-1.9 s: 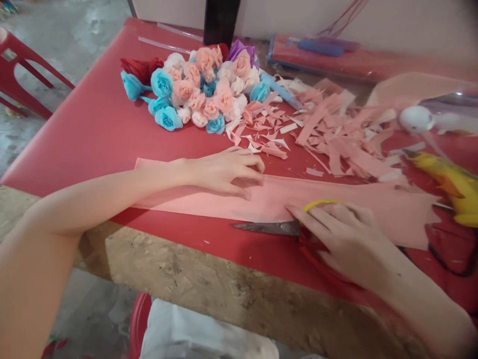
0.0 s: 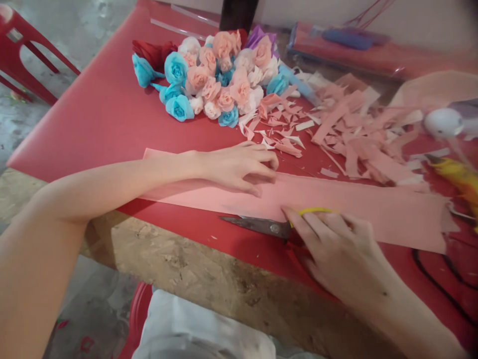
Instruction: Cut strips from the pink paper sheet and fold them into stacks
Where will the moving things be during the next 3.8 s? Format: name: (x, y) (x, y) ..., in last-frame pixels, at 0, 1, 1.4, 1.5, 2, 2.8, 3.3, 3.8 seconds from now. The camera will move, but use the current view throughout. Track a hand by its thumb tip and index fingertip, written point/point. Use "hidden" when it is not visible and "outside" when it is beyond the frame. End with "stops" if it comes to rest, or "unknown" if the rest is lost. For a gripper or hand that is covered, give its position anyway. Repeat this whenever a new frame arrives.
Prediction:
scissors with yellow and red handles: (288, 231) (271, 234) (285, 243) (284, 243) (277, 250) (312, 243) (329, 237) (332, 249)
long pink paper strip: (287, 197) (286, 197) (296, 198) (295, 198) (305, 208) (337, 203) (365, 204) (370, 200)
left hand: (264, 197)/(271, 187) (263, 197)/(271, 187) (259, 192)/(276, 175) (259, 192)/(274, 168) (338, 207)/(356, 201) (387, 182)/(417, 188) (307, 166)/(308, 178) (263, 188)/(277, 189)
right hand: (300, 233)/(287, 208) (288, 238)/(269, 207) (300, 247)/(285, 216) (294, 248)/(282, 219) (289, 255)/(277, 224) (336, 253)/(311, 231) (353, 248)/(326, 223) (366, 256)/(328, 226)

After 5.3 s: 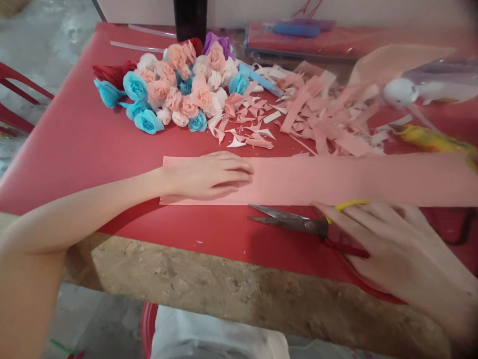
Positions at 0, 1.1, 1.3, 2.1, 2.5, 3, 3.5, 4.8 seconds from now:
scissors with yellow and red handles: (323, 227) (327, 229) (328, 231) (327, 230) (329, 230) (330, 233) (329, 233) (282, 211)
long pink paper strip: (317, 181) (317, 181) (317, 181) (314, 180) (315, 180) (315, 181) (313, 182) (307, 178)
right hand: (350, 229)/(322, 207) (352, 234)/(326, 210) (352, 235)/(325, 210) (346, 232)/(321, 208) (347, 235)/(323, 209) (347, 236)/(323, 211) (348, 235)/(324, 210) (290, 215)/(282, 194)

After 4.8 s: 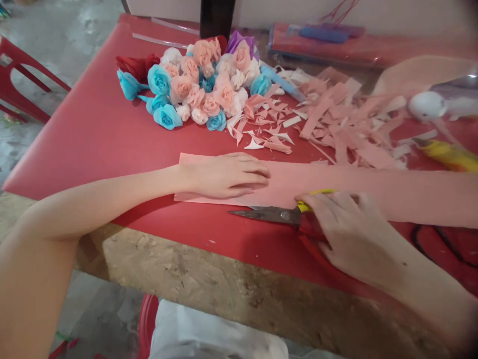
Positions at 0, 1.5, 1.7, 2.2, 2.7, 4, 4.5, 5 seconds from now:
scissors with yellow and red handles: (297, 217) (276, 213) (276, 213) (276, 220) (301, 225) (278, 222) (303, 225) (293, 218)
long pink paper strip: (330, 185) (327, 185) (325, 185) (327, 187) (340, 190) (334, 189) (347, 191) (345, 190)
right hand: (305, 222)/(298, 200) (287, 219)/(275, 198) (290, 215)/(274, 201) (289, 219)/(269, 205) (319, 222)/(294, 208) (295, 222)/(274, 205) (313, 228)/(297, 205) (305, 220)/(288, 199)

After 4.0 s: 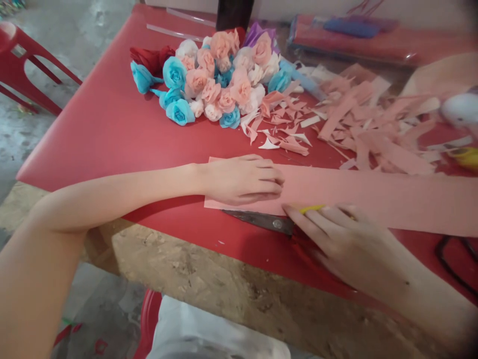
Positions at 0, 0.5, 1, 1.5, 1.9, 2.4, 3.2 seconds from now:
scissors with yellow and red handles: (291, 226) (318, 231) (307, 223) (306, 222) (296, 218) (299, 228) (290, 235)
long pink paper strip: (358, 195) (373, 199) (371, 198) (372, 199) (371, 199) (372, 201) (376, 202)
right hand: (310, 227)/(287, 208) (330, 235)/(312, 209) (321, 226)/(303, 203) (320, 225)/(300, 203) (313, 222)/(292, 202) (312, 229)/(295, 213) (322, 232)/(290, 219)

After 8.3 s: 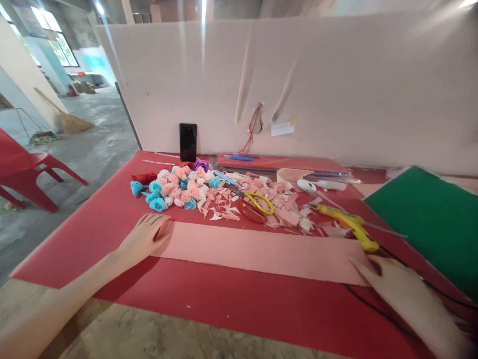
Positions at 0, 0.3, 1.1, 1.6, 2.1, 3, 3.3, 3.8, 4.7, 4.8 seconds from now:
long pink paper strip: (258, 251) (259, 251) (261, 252) (306, 252) (297, 246) (269, 247) (269, 246) (261, 257) stops
left hand: (170, 230)/(170, 220) (170, 227)/(171, 221) (168, 221)/(167, 226) (175, 225)/(183, 226) (188, 240)/(201, 242) (201, 259)/(206, 253) (209, 265)/(210, 268) (208, 318)/(207, 296) (202, 319)/(205, 297) (202, 320)/(204, 297)
right hand: (354, 250)/(361, 263) (363, 254)/(371, 262) unknown

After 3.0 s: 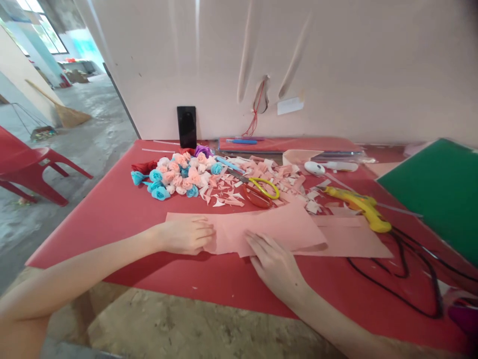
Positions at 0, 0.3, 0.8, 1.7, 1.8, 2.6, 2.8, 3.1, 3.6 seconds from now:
long pink paper strip: (273, 230) (273, 230) (265, 240) (262, 239) stops
left hand: (205, 244)/(210, 239) (212, 250)/(213, 253) (213, 299)/(212, 279) (207, 300)/(209, 280) (207, 301)/(209, 279) (207, 295)/(216, 275) (206, 296)/(214, 274) (207, 294)/(215, 275) (208, 298)/(218, 278)
right hand: (257, 248)/(243, 236) (264, 240)/(252, 235) (250, 276)/(235, 266) (242, 278)/(224, 267) (242, 277)/(224, 267) (235, 281)/(224, 267) (235, 281)/(224, 266) (233, 288)/(224, 264) (243, 279)/(237, 240)

